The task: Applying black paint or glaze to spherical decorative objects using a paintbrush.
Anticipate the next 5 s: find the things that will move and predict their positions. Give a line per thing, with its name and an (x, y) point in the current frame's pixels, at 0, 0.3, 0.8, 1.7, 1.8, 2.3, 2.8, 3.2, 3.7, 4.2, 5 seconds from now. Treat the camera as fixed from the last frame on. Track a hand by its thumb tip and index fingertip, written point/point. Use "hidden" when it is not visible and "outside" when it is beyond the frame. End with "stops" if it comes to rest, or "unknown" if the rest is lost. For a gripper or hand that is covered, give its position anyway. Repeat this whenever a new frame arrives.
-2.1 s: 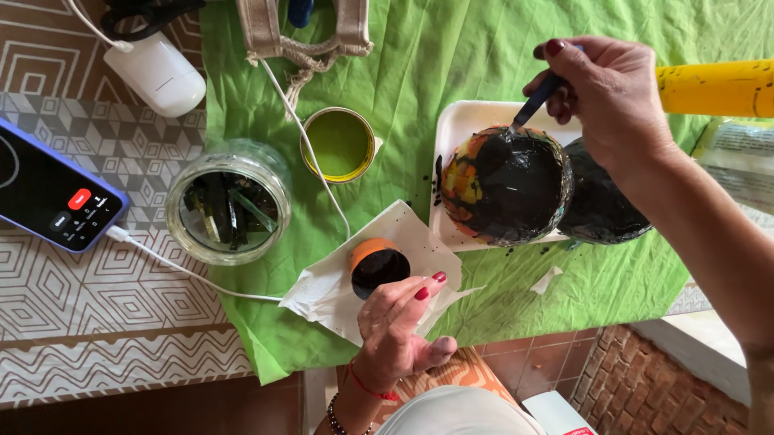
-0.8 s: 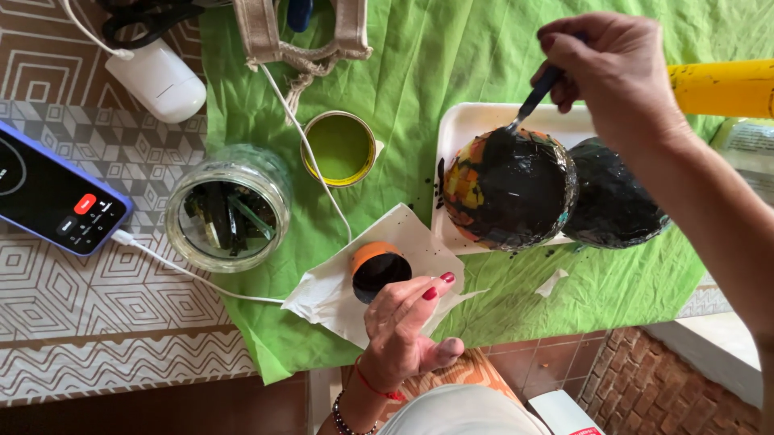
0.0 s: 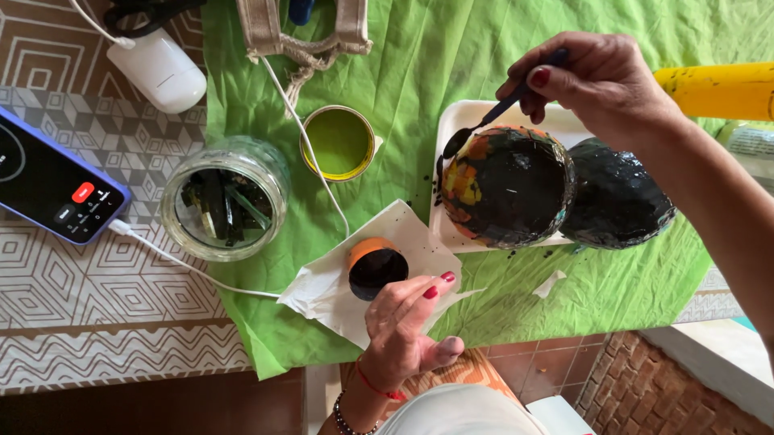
blue-handled spoon: (501, 108) (511, 115) (541, 123) (551, 111) (563, 111) (572, 127) (537, 106) (542, 86) (545, 104) (540, 104) (582, 105)
right hand: (535, 80)/(522, 76) (552, 81)/(536, 72) (590, 100)/(574, 89) (601, 78)/(574, 53) (619, 74)/(588, 49) (616, 83)/(583, 56) (577, 60)/(544, 35) (583, 35)/(560, 15) (589, 59)/(556, 25) (584, 63)/(553, 27) (631, 55)/(601, 19)

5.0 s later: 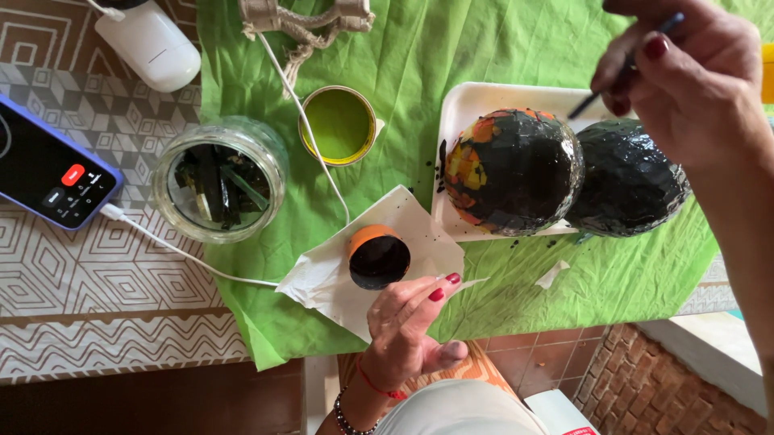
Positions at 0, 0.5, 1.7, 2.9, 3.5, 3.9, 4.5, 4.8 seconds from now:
blue-handled spoon: (595, 95) (551, 89) (559, 87) (537, 89) (636, 144) (629, 204) (594, 231) (627, 229)
left hand: (472, 346)/(446, 295) (470, 347)/(444, 297) (465, 348)/(441, 299) (457, 354)/(432, 304) (464, 364)/(440, 310) (420, 326)/(362, 300) (449, 311)/(415, 294) (429, 297)/(390, 290)
right hand: (649, 43)/(618, 5) (581, 38)/(568, 9) (596, 48)/(592, 14) (581, 54)/(561, 28) (680, 145)/(682, 108) (669, 227)/(681, 204) (601, 255)/(630, 246) (634, 249)/(649, 241)

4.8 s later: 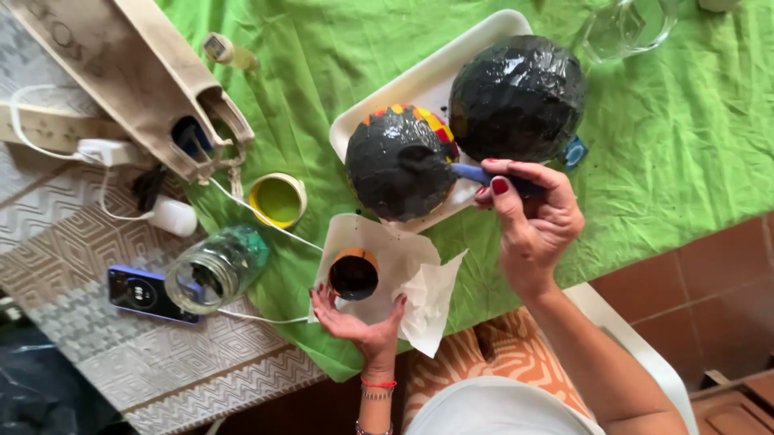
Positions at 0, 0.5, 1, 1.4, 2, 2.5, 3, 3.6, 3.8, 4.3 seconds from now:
blue-handled spoon: (474, 174) (497, 197) (499, 199) (505, 212) (500, 227) (495, 227) (514, 219) (466, 214) (482, 192) (464, 220)
small orange cup of black paint: (353, 274) (354, 288) (366, 279) (365, 275) (365, 275) (365, 272) (367, 272) (371, 271) stops
left hand: (403, 294)/(319, 305) (384, 293)/(312, 305) (394, 282)/(313, 304) (395, 281)/(320, 282) (396, 279)/(315, 280) (397, 276)/(318, 274) (397, 276)/(319, 271) stops
right hand: (500, 187)/(516, 169) (514, 223)/(533, 215) (509, 216)/(523, 219) (520, 234)/(531, 235) (513, 246)/(525, 252) (513, 238)/(521, 235) (548, 219)/(550, 216) (495, 218)/(497, 211) (516, 199)/(515, 188) (502, 220)/(505, 195)

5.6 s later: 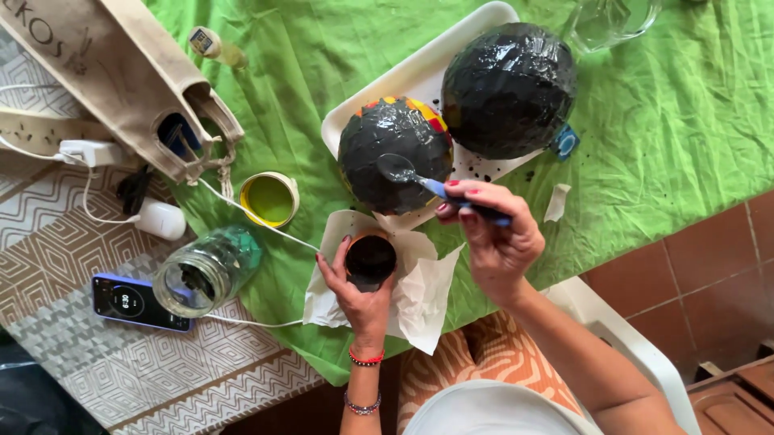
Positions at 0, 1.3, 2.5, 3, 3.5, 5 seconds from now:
blue-handled spoon: (440, 190) (487, 134) (427, 90) (433, 92) (436, 99) (457, 130)
small orange cup of black paint: (370, 259) (351, 269) (402, 241) (404, 244) (401, 244) (402, 264)
left hand: (398, 264)/(319, 253) (377, 278)/(298, 268) (428, 252)/(343, 243) (430, 255)/(347, 246) (427, 255)/(343, 247) (429, 276)/(345, 265)
right hand: (464, 209)/(469, 197) (512, 158)/(532, 130) (452, 130)/(443, 111) (458, 129)/(451, 110) (456, 132)/(454, 117) (470, 173)/(466, 154)

